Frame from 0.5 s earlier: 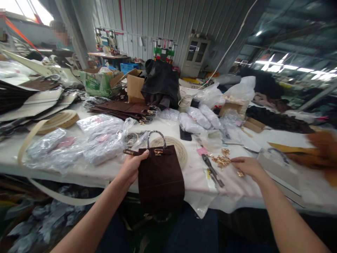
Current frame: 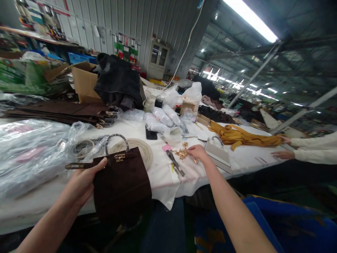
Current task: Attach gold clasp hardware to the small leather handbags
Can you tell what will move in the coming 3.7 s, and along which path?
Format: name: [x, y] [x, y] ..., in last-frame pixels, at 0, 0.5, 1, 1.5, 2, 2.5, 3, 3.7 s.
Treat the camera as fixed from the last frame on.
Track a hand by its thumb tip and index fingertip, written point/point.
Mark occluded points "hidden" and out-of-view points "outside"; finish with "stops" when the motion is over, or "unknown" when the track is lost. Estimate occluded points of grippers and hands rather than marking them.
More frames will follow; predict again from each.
dark brown leather handbag: [122, 184] [123, 187] [121, 191] [126, 190] [125, 187] [126, 187] stops
small gold hardware piece: [187, 150] [171, 151] [155, 151] [135, 151] [139, 154] [140, 154] hidden hidden
left hand: [110, 161]/[108, 157] [110, 159]/[107, 157] [110, 161]/[107, 160] [112, 162]/[110, 163] [113, 163]/[112, 166] [115, 162]/[116, 165] [114, 163]/[117, 166] [116, 164]/[120, 165]
right hand: [186, 152]/[188, 152] [174, 153]/[174, 151] [130, 165]/[127, 152] [136, 144]/[139, 144] [139, 155]/[139, 154] [140, 156]/[139, 157] [143, 158]/[140, 160] [142, 159]/[138, 162]

